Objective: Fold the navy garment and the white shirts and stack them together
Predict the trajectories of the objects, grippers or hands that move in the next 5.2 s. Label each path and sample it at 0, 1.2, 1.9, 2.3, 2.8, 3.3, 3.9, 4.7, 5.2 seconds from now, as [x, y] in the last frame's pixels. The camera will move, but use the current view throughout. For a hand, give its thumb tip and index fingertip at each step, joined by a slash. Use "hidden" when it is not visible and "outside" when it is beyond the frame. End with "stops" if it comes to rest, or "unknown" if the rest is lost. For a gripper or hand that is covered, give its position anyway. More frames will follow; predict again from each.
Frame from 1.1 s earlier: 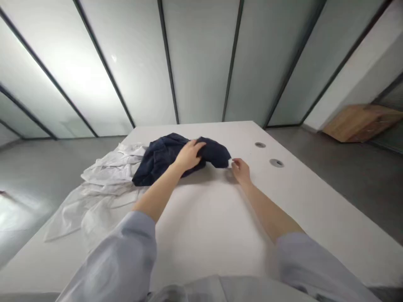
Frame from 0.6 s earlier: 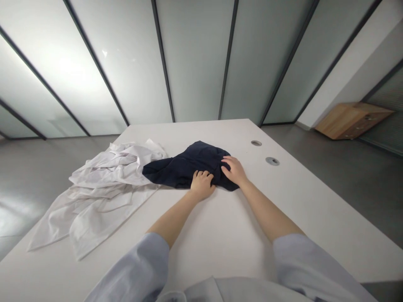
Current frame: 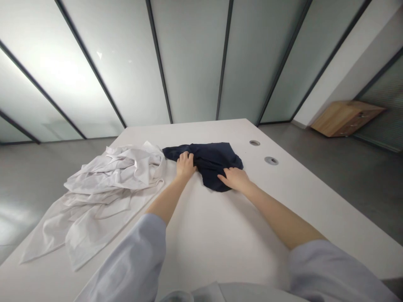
navy shirt: [209, 162] [201, 157] [197, 154] [198, 156] [199, 158] [202, 159] [200, 160] [203, 165] [202, 165]
left hand: [194, 165]/[193, 156] [192, 167]/[188, 172] [182, 167]/[180, 162] [193, 170]/[191, 169] [192, 176]/[193, 167] [186, 174]/[190, 172] [195, 171]/[194, 171] [196, 175]/[190, 172] [203, 174]/[194, 169]
right hand: [218, 175]/[224, 173] [225, 171]/[223, 170] [215, 166]/[218, 170] [212, 173]/[213, 178] [215, 173]/[211, 170] [226, 166]/[231, 161] [221, 167]/[221, 168] [217, 171]/[220, 164] [214, 170]/[220, 169]

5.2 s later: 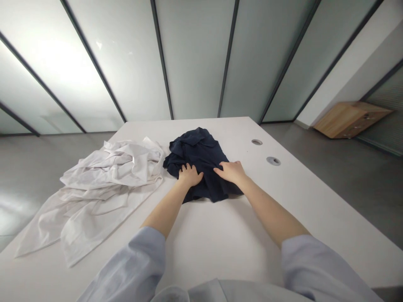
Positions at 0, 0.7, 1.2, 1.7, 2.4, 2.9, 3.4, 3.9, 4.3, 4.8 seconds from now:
navy shirt: [201, 163] [206, 158] [202, 157] [202, 159] [204, 162] [205, 164] [205, 165] [204, 166] [203, 167] [205, 174]
left hand: [202, 173]/[193, 167] [200, 159]/[196, 152] [190, 165]/[184, 158] [175, 166]/[178, 164] [182, 173]/[179, 165] [196, 183]/[187, 167] [203, 193]/[198, 170] [196, 178]/[194, 168] [195, 173]/[188, 161] [199, 178]/[189, 170]
right hand: [214, 169]/[220, 168] [212, 165]/[218, 159] [211, 161]/[217, 153] [222, 165]/[224, 158] [220, 169]/[221, 163] [217, 176]/[219, 164] [208, 185]/[213, 187] [211, 171]/[208, 169] [211, 169]/[213, 161] [214, 170]/[218, 168]

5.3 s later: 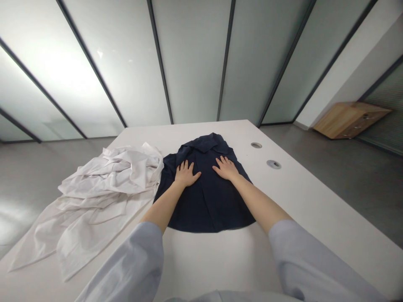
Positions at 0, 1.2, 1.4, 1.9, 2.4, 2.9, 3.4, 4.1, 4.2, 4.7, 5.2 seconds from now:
navy shirt: [205, 180] [209, 199] [209, 200] [206, 196] [208, 197] stops
left hand: [200, 173]/[192, 163] [204, 173]/[196, 166] [203, 169]/[199, 164] [194, 144]/[187, 140] [202, 169]/[197, 161] [197, 172]/[193, 164] [197, 173]/[194, 166] [198, 173]/[193, 165] [198, 172]/[192, 165] [192, 169]/[189, 167] [192, 170]/[189, 167]
right hand: [213, 167]/[216, 159] [214, 170]/[216, 163] [214, 170]/[215, 164] [214, 170]/[215, 164] [213, 170]/[215, 163] [213, 170]/[216, 162] [234, 154]/[238, 148] [231, 155]/[238, 153] [236, 153]/[242, 153] unknown

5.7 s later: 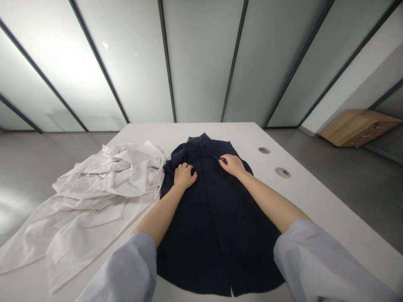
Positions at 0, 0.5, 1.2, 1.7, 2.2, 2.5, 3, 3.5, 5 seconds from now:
left hand: [195, 173]/[193, 169] [196, 173]/[194, 167] [201, 178]/[199, 170] [186, 162]/[186, 158] [175, 145]/[172, 149] [182, 151]/[170, 142] [171, 161]/[171, 156] unknown
right hand: [220, 160]/[219, 159] [228, 158]/[232, 155] [220, 174]/[221, 166] [221, 176]/[222, 169] stops

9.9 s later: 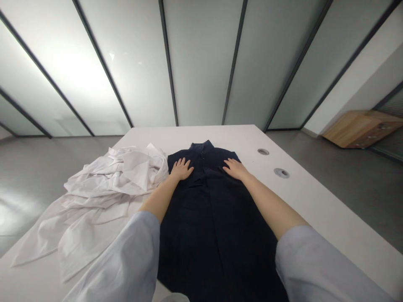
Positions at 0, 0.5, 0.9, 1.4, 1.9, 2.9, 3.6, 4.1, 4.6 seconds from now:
navy shirt: [211, 211] [214, 219] [213, 217] [212, 215] [211, 214] [212, 216] [209, 201] [209, 198] [210, 193]
left hand: [193, 167]/[189, 159] [195, 178]/[189, 174] [189, 165]/[188, 162] [189, 159]/[189, 157] [191, 158]/[186, 152] [194, 173]/[188, 169] [197, 167]/[191, 159] [193, 174]/[192, 166] unknown
right hand: [224, 166]/[224, 160] [225, 175]/[227, 176] [219, 163]/[217, 160] [221, 157]/[219, 155] [220, 157]/[220, 153] [221, 169]/[222, 167] [215, 166]/[220, 160] [218, 171]/[221, 163] [214, 176]/[221, 167]

